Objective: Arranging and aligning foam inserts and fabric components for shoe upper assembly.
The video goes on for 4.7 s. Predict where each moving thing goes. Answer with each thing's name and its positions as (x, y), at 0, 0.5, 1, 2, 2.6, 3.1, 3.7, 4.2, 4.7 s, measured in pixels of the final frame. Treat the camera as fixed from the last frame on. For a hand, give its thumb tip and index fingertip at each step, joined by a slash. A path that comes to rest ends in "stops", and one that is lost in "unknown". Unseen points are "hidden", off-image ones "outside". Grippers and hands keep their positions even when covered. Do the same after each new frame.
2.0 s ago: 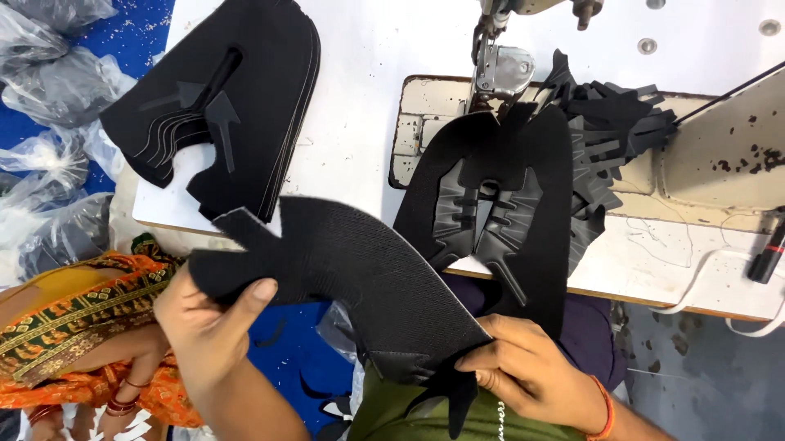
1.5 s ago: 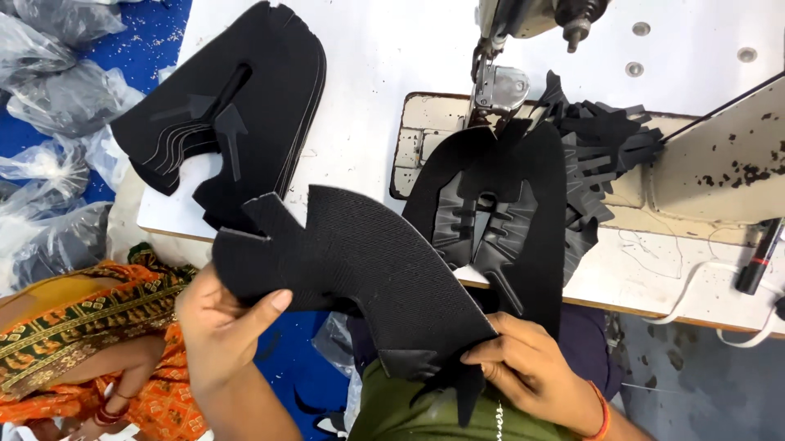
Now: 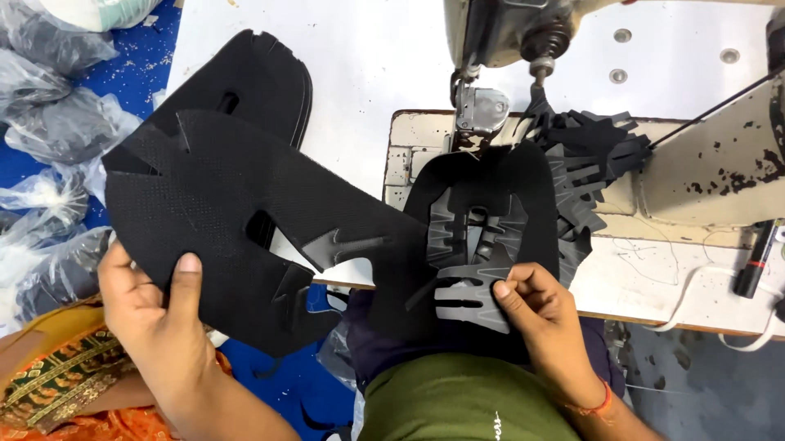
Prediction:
black fabric shoe upper with arrow marks: (239, 214) (175, 224) (252, 278) (247, 159) (244, 117) (262, 132) (262, 132) (267, 111) (73, 143)
grey pronged overlay piece: (476, 298) (517, 279) (558, 260) (623, 255) (620, 257) (613, 268) (594, 260) (614, 265) (711, 277)
black shoe upper with two grey overlays attached: (478, 227) (478, 227) (478, 227) (478, 227) (478, 227) (482, 225) (414, 232) (347, 190) (347, 190)
left hand: (191, 261)/(137, 232) (104, 328)/(70, 341) (160, 326)/(134, 299) (217, 169)/(179, 142) (171, 60)/(158, 35) (479, 240)/(480, 218) (360, 200)/(344, 183) (295, 154)/(288, 134) (59, 206)/(40, 208)
right hand: (498, 289)/(501, 286) (543, 276)/(543, 278) (586, 263)/(586, 265) (640, 269)/(650, 269) (634, 265)/(645, 271) (629, 268)/(631, 272) (607, 265)/(612, 266) (633, 277)/(639, 266) (707, 284)/(705, 299)

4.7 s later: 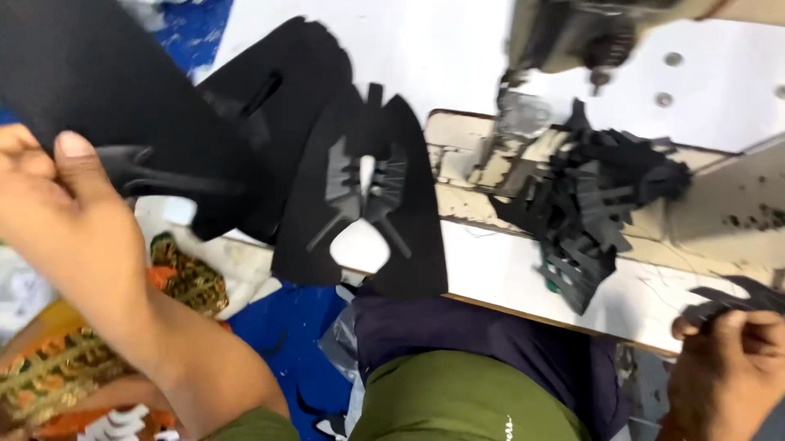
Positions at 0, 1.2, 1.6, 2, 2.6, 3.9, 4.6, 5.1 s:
black fabric shoe upper with arrow marks: (110, 104) (450, 294) (494, 335) (492, 325) (516, 295) (534, 282) (496, 273) (510, 259)
grey pronged overlay piece: (734, 304) (525, 318) (493, 374) (470, 348) (493, 329) (511, 320) (505, 310) (509, 300)
left hand: (91, 166)/(72, 166) (520, 405)/(525, 375) (508, 361)/(511, 304) (482, 335)/(492, 293) (493, 305)/(496, 271) (488, 311)/(489, 286) (490, 309)/(491, 278) (489, 300)/(491, 277)
right hand: (729, 310)/(725, 325) (555, 315)/(570, 305) (520, 343)/(535, 303) (550, 307)/(569, 290) (556, 323)/(571, 300) (539, 331)/(572, 303) (739, 343)/(722, 326) (618, 341)/(669, 310)

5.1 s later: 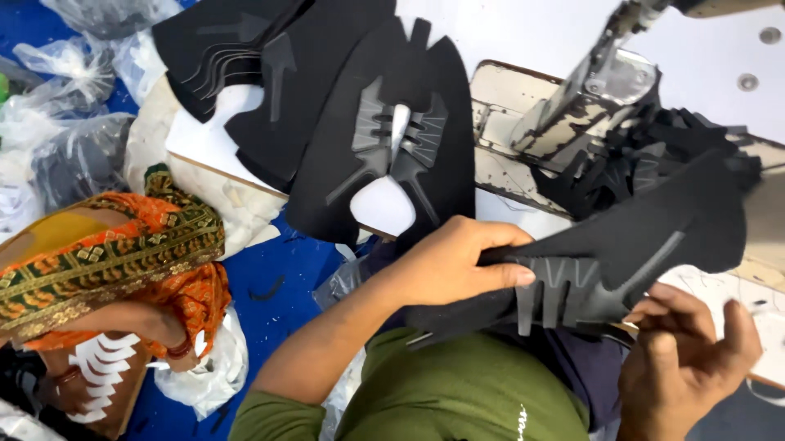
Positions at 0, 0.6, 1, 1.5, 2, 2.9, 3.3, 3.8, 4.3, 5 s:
black fabric shoe upper with arrow marks: (595, 251) (608, 257) (604, 268) (605, 275) (608, 270) (618, 259) (630, 252) (633, 259) (623, 269) (612, 272)
grey pronged overlay piece: (552, 285) (558, 289) (540, 296) (533, 312) (590, 297) (579, 296) (586, 295) (596, 305) (583, 310) (550, 309)
left hand: (530, 283)/(532, 256) (543, 277)/(542, 258) (563, 294)/(573, 250) (554, 314)/(559, 275) (555, 265)/(559, 268) (530, 279)/(547, 262) (545, 278)/(554, 260) (555, 271)/(561, 262) (527, 293)/(552, 261) (540, 297)/(547, 265)
right hand: (656, 337)/(721, 312) (571, 321)/(602, 296) (551, 328)/(592, 306) (578, 352)/(611, 315) (607, 314)/(645, 332) (601, 301)/(640, 309) (611, 297)/(655, 297) (622, 311)/(655, 311) (624, 321)/(644, 312) (579, 322)/(610, 306)

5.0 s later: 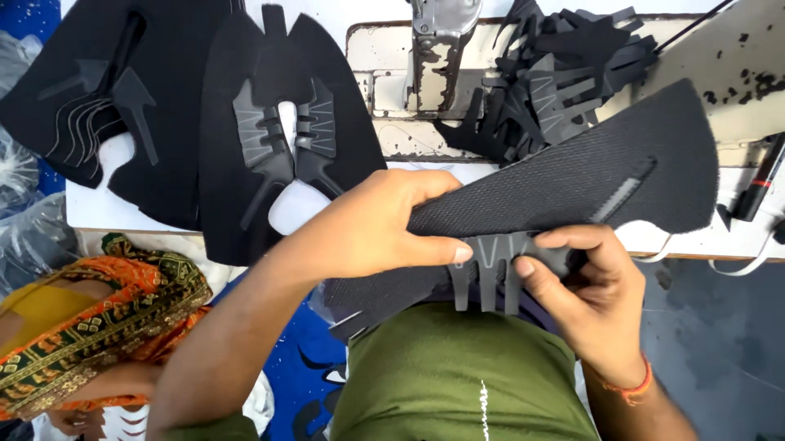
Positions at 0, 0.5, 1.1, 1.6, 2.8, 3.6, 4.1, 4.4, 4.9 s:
black fabric shoe upper with arrow marks: (534, 208) (529, 209) (521, 229) (523, 261) (509, 231) (504, 228) (507, 228) stops
grey pronged overlay piece: (487, 263) (487, 276) (495, 290) (481, 315) (466, 303) (447, 307) (455, 301) (449, 301) (457, 300)
left hand: (461, 257)/(466, 223) (458, 264)/(455, 239) (466, 276)/(469, 248) (463, 300)/(459, 274) (465, 274)/(451, 235) (459, 281)/(454, 256) (472, 274)/(464, 252) (471, 276)/(460, 256) (480, 275)/(468, 254)
right hand: (526, 265)/(550, 240) (543, 280)/(565, 249) (537, 280)/(555, 267) (515, 308)/(527, 306) (504, 287)/(522, 283) (494, 298)/(519, 280) (505, 294)/(529, 276) (501, 305)/(525, 277) (501, 304)/(529, 281)

